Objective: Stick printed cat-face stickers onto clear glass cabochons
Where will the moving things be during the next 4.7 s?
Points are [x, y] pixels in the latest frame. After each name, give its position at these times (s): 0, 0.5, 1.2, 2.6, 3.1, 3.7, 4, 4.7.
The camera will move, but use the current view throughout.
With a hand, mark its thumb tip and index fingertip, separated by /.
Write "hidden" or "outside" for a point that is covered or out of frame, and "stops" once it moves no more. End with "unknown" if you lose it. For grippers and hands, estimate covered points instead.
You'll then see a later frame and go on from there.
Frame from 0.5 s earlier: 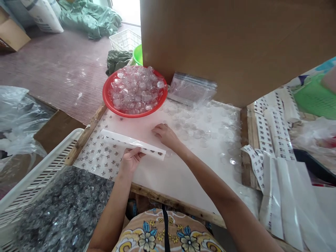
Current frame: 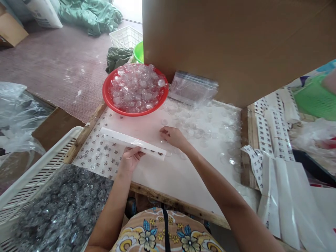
folded white cat-face sticker sheet: [134, 143] [133, 155] [133, 155] [135, 153] stops
left hand: [140, 147]/[139, 140] [137, 159]/[137, 152] [138, 159]/[139, 152] [140, 158]/[141, 151] stops
right hand: [162, 134]/[160, 134] [169, 133]/[162, 130] [164, 126]/[160, 123] [166, 124]/[163, 118] [180, 123]/[177, 119] [163, 128]/[158, 124] [176, 128]/[172, 123] [171, 146]/[166, 141]

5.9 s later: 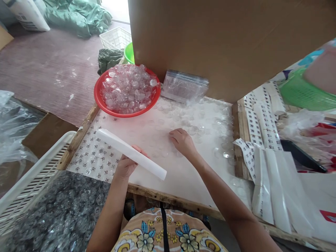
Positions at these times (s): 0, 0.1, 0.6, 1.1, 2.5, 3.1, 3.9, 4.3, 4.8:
folded white cat-face sticker sheet: [132, 153] [132, 153] [132, 153] [132, 154] [131, 156] [130, 155] [121, 165] [123, 163] [124, 162]
left hand: [136, 159]/[138, 151] [136, 159]/[138, 151] [136, 159]/[138, 151] [136, 159]/[138, 152] [136, 161]/[137, 154] [131, 161]/[133, 154] [116, 168]/[122, 161] [121, 168]/[125, 161] [124, 169]/[127, 160]
right hand: [172, 137]/[169, 135] [171, 138]/[169, 135] [167, 141]/[165, 137] [171, 137]/[167, 135] [154, 141]/[149, 138] [145, 135]/[142, 134] [154, 166]/[150, 165] [172, 163]/[168, 161] [182, 137]/[178, 136]

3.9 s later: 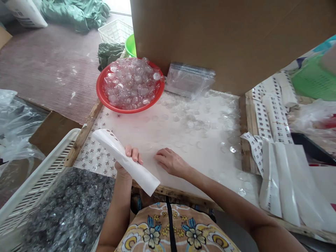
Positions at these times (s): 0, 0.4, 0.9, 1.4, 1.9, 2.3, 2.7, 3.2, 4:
folded white cat-face sticker sheet: [127, 161] [128, 159] [129, 158] [130, 156] stops
left hand: [122, 164]/[127, 157] [127, 165]/[130, 157] [130, 165]/[132, 156] [131, 163]/[134, 155] stops
right hand: [159, 162]/[155, 160] [177, 158]/[173, 157] [186, 132]/[182, 131] [187, 135]/[183, 132] [189, 130]/[185, 128] [177, 121]/[173, 118] [178, 116]/[173, 116] [179, 116]/[174, 113] [178, 118]/[176, 115]

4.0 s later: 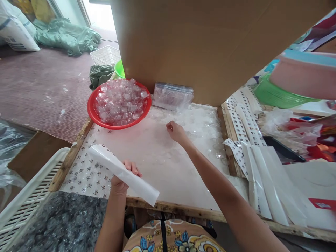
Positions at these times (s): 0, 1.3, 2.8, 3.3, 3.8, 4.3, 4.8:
left hand: [125, 179]/[127, 171] [125, 179]/[127, 171] [126, 178]/[127, 172] [125, 178]/[126, 172] [126, 178]/[126, 171] [129, 178]/[129, 169] [132, 178]/[131, 169]
right hand: [167, 131]/[165, 128] [160, 136]/[157, 134] [145, 137]/[142, 129] [138, 146]/[136, 141] [149, 155]/[144, 149] [177, 149]/[172, 143] [178, 144]/[173, 142]

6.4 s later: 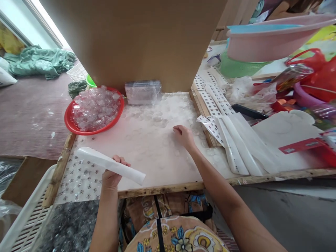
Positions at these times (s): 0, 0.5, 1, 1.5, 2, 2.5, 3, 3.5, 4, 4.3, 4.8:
folded white cat-face sticker sheet: [111, 165] [110, 167] [110, 166] [112, 165] [112, 165] [113, 164] [113, 164] [113, 164] [112, 165] [112, 165] [114, 172]
left hand: [117, 171]/[117, 162] [118, 171]/[116, 163] [118, 167]/[116, 160] [119, 169]/[118, 159] [120, 166]/[119, 159] [121, 166]/[119, 158] [121, 166]/[120, 158] [121, 166]/[119, 158] [121, 167]/[119, 160] [121, 167]/[119, 160] [125, 174]/[123, 166]
right hand: [176, 131]/[172, 130] [173, 138]/[170, 133] [177, 133]/[173, 133] [175, 147]/[174, 144] [181, 144]/[174, 142] [180, 148]/[173, 142] [177, 144]/[173, 140] [173, 151]/[172, 150] [166, 158]/[164, 156] [179, 145]/[175, 142] [185, 157]/[181, 152]

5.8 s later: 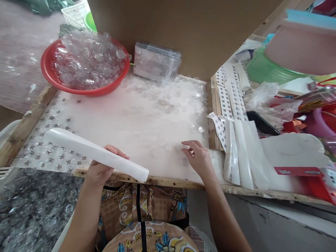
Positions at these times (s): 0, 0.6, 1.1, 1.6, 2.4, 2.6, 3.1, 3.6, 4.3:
right hand: [184, 148]/[180, 144] [182, 151]/[178, 147] [184, 154]/[181, 151] [207, 164]/[206, 163] [178, 150]/[179, 142] [188, 146]/[185, 139] [186, 148]/[184, 143] [177, 161]/[178, 158] [180, 136]/[176, 135]

